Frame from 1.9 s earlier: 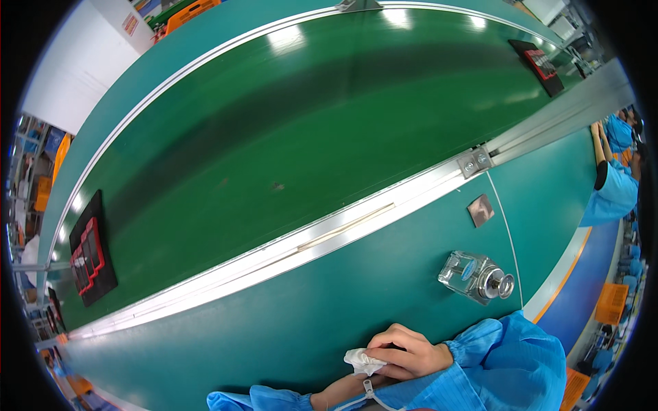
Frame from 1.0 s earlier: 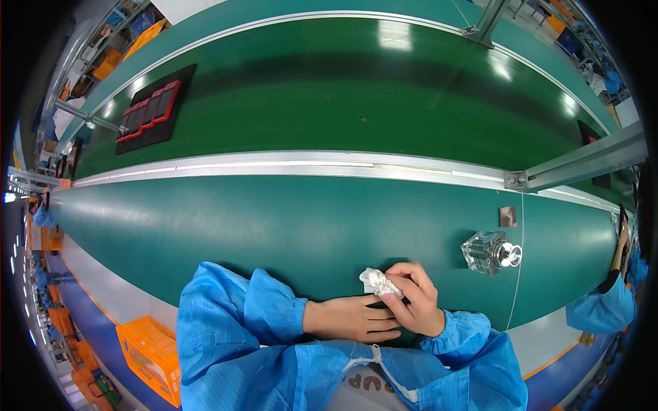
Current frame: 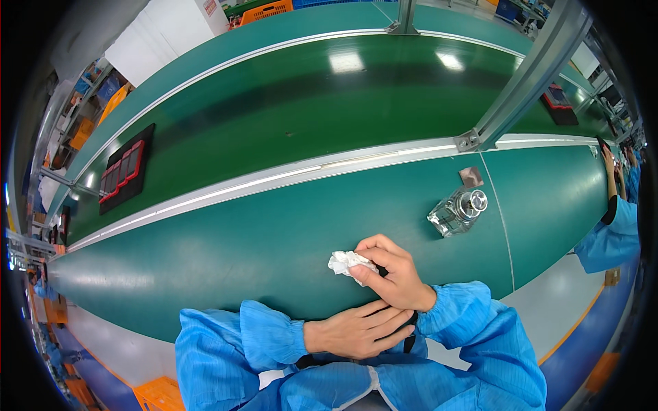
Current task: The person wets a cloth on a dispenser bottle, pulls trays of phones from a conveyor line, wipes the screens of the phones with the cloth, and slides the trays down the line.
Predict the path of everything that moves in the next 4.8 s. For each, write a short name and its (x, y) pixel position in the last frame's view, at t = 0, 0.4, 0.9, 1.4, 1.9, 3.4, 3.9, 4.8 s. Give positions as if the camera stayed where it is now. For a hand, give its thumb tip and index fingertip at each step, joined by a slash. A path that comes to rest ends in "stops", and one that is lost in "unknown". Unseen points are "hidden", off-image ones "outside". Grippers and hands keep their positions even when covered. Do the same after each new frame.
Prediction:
crumpled white cloth: (350, 264) (349, 267) (348, 270) (347, 273) (349, 275) (350, 282) (358, 277) (355, 276)
left hand: (383, 343)/(410, 325) (402, 336)/(422, 318) (404, 330)/(422, 313) (402, 331)/(423, 316) (401, 340)/(419, 324) (394, 334)/(417, 322) (403, 335)/(422, 321) (402, 333)/(422, 317)
right hand: (353, 272)/(351, 258) (352, 275)/(351, 259) (349, 278)/(348, 262) (349, 282)/(348, 265) (351, 282)/(349, 266) (352, 290)/(351, 276) (363, 283)/(363, 272) (361, 281)/(362, 269)

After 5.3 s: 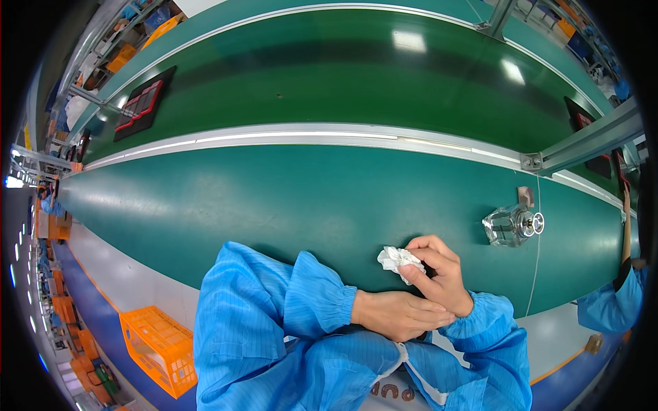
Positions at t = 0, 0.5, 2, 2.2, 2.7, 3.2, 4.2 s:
crumpled white cloth: (399, 261) (419, 266) (586, 154) (570, 137) (553, 154) (558, 202) (444, 245)
black tray of five red phones: (589, 137) (589, 137) (595, 138) (588, 135) (560, 128) (443, 85) (308, 223)
left hand: (419, 329)/(443, 319) (392, 297)/(403, 296) (472, 127)/(481, 125) (506, 115)/(504, 111) (512, 107)/(513, 110) (381, 93)/(383, 89) (304, 268)/(302, 256)
right hand: (403, 268)/(407, 256) (422, 278)/(428, 264) (591, 155)/(586, 153) (574, 138)/(571, 137) (556, 150)/(548, 144) (562, 208)/(560, 202) (455, 258)/(459, 241)

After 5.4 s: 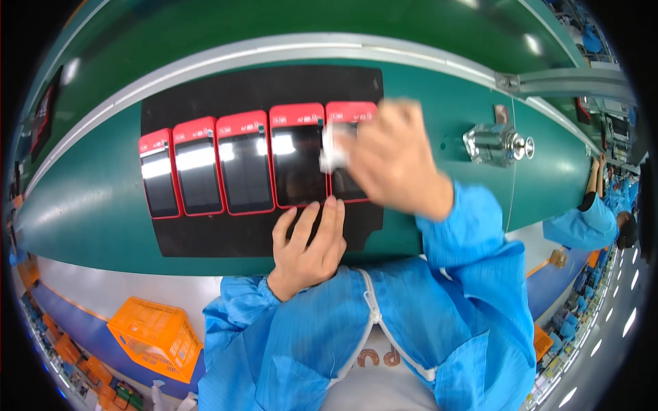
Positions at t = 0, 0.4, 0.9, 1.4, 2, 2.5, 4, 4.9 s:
crumpled white cloth: (334, 147) (332, 107) (343, 146) (351, 119) (319, 114) (298, 173) (250, 151) (238, 112)
left hand: (329, 229)/(336, 205) (326, 229)/(334, 206) (327, 227)/(334, 203) (326, 227)/(332, 205) (303, 232)/(299, 213) (310, 231)/(309, 214) (289, 236)/(273, 212) (277, 240)/(258, 218)
right hand: (350, 150)/(343, 132) (351, 132)/(346, 113) (357, 151)/(352, 134) (362, 149)/(359, 137) (331, 147)/(325, 130) (310, 164)/(303, 150) (268, 168)/(265, 159) (253, 142)/(258, 134)

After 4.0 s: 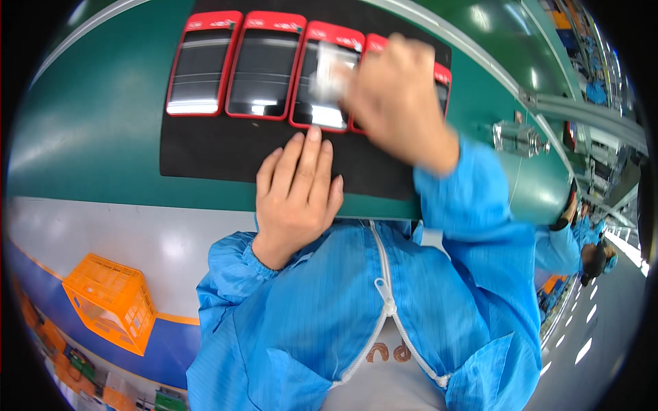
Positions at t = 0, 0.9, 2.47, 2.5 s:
crumpled white cloth: (332, 70) (335, 29) (216, 95) (216, 92)
left hand: (333, 177)/(327, 143) (318, 179)/(312, 144) (273, 154)/(232, 119) (272, 154)/(233, 118)
right hand: (346, 93)/(346, 84) (339, 63)/(345, 58) (236, 53)/(242, 44) (237, 67)/(241, 58)

